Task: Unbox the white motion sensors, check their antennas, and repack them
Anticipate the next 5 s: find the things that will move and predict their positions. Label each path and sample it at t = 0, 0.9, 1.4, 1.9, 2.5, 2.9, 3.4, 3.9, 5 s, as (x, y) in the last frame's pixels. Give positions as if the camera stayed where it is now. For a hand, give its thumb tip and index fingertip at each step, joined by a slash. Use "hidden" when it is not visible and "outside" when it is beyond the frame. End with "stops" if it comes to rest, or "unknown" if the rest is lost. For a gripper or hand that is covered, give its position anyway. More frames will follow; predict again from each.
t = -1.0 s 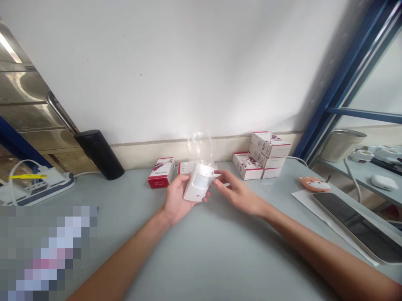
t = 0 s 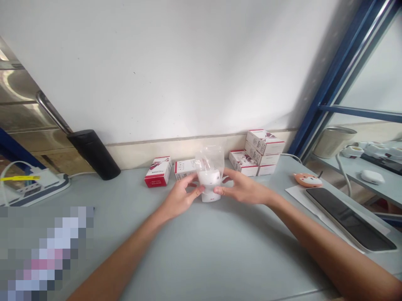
white motion sensor in clear bag: (210, 185) (212, 184) (197, 173) (194, 170) (200, 171) (202, 173) (201, 174) (204, 181) (206, 173)
left hand: (208, 187)/(209, 177) (212, 198)/(213, 183) (196, 172)/(200, 168) (193, 170)/(198, 166) (201, 181)/(186, 160) (200, 182)/(192, 169) (197, 176)/(193, 170) (197, 172)/(200, 179) (193, 167)/(201, 178)
right hand: (213, 192)/(208, 182) (213, 206)/(206, 188) (213, 180)/(218, 187) (219, 165)/(208, 169) (218, 175)/(220, 168) (218, 170)/(222, 172) (220, 168)/(221, 172) (219, 170)/(221, 175) (221, 168)/(225, 173)

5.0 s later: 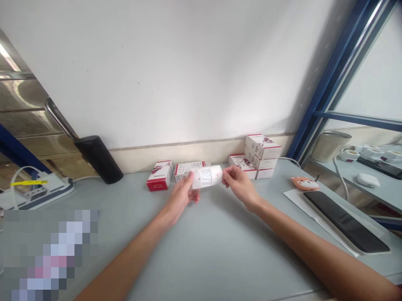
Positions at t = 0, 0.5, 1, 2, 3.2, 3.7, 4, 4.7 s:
white motion sensor in clear bag: (207, 176) (197, 193) (205, 195) (227, 169) (223, 166) hidden hidden hidden
red and white detector box: (187, 170) (187, 170) (187, 170) (203, 184) (207, 183) (202, 181) stops
left hand: (195, 171)/(201, 182) (189, 172)/(195, 184) (197, 176)/(208, 178) (196, 193)/(204, 186) (202, 190)/(208, 186) (204, 191)/(206, 175) (207, 191)/(200, 165) (204, 189)/(201, 175)
right hand: (221, 172)/(225, 177) (205, 212)/(204, 173) (207, 215)/(196, 177) (220, 180)/(228, 153) (220, 171)/(225, 158) (216, 187)/(207, 167) (220, 184)/(208, 168) (241, 169)/(234, 166)

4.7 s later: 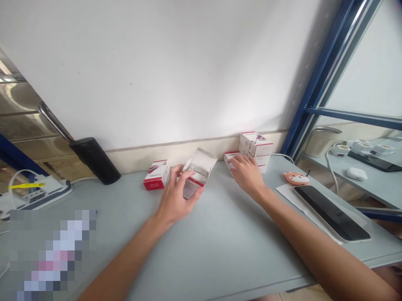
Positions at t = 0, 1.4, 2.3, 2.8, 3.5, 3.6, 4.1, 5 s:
small white mounting bracket: hidden hidden (197, 170) (193, 174) (199, 180) (198, 181) (197, 184) (196, 174)
left hand: (198, 187)/(195, 174) (203, 191)/(200, 187) (191, 181)/(193, 168) (190, 181)/(192, 170) (190, 185)/(195, 179) (189, 185)/(194, 180) (188, 189)/(194, 188) (194, 183)/(189, 168)
right hand: (235, 167)/(228, 163) (210, 182)/(201, 185) (250, 170)/(238, 164) (212, 176)/(203, 169) (205, 183)/(202, 172) (205, 183)/(200, 172) (205, 184)/(203, 181) (215, 178)/(203, 170)

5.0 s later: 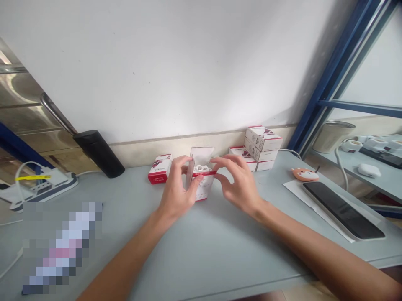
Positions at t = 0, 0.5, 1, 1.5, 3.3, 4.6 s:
red and white detector box: (201, 181) (210, 187) (213, 189) (211, 189) (184, 182) (179, 166)
left hand: (200, 177)/(195, 161) (201, 176)/(201, 172) (207, 181)/(203, 173) (201, 176)/(199, 172) unknown
right hand: (221, 173)/(209, 164) (216, 169)/(213, 161) (216, 172)/(215, 167) (215, 173)/(210, 170) (194, 183)/(186, 170) (231, 166)/(224, 155)

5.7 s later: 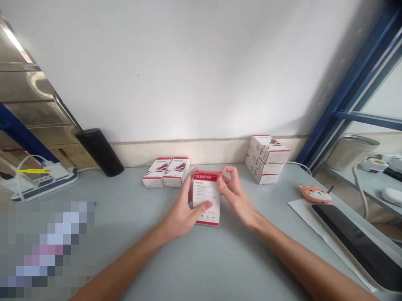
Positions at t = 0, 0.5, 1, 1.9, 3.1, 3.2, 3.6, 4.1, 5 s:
red and white detector box: (206, 198) (216, 204) (202, 201) (199, 196) (201, 192) (199, 190) (198, 187) (197, 192) (203, 176)
left hand: (208, 199)/(196, 169) (207, 209)/(223, 213) (210, 210)/(207, 197) (202, 208)/(193, 182) (204, 197)/(199, 190) (204, 196)/(197, 188) (201, 195)/(195, 183) (201, 196)/(200, 187) (200, 181)/(207, 172)
right hand: (219, 176)/(218, 174) (215, 176)/(214, 178) (214, 204)/(202, 197) (226, 175)/(228, 174) (224, 172)/(223, 174) (226, 171)/(226, 176) (228, 180)/(227, 179) (211, 192)/(206, 191) (221, 177)/(220, 184)

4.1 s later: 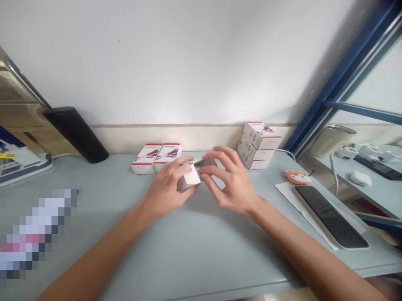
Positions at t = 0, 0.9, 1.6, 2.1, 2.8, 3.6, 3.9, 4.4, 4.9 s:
red and white detector box: (191, 176) (196, 160) (199, 154) (204, 148) (205, 154) stops
white motion sensor with antenna: hidden hidden (223, 147) (233, 148) (207, 168) (199, 186) (201, 190) (185, 178) (197, 189)
clear plastic bag: hidden hidden (227, 147) (235, 148) (210, 166) (198, 165) (223, 115) (201, 156) (210, 160)
left hand: (195, 180)/(195, 170) (194, 165)/(201, 157) (196, 152)/(201, 144) (201, 150)/(206, 144) (184, 166)/(193, 157) (211, 202)/(200, 172) (210, 202)/(203, 177) (185, 173)/(190, 166) (203, 198)/(200, 172)
right hand: (206, 175)/(201, 175) (215, 161)/(214, 168) (237, 144)/(234, 150) (252, 139)/(250, 146) (230, 151)/(227, 158) (201, 138)/(200, 141) (245, 81)/(239, 87) (224, 155)/(216, 147) (210, 163)/(197, 172)

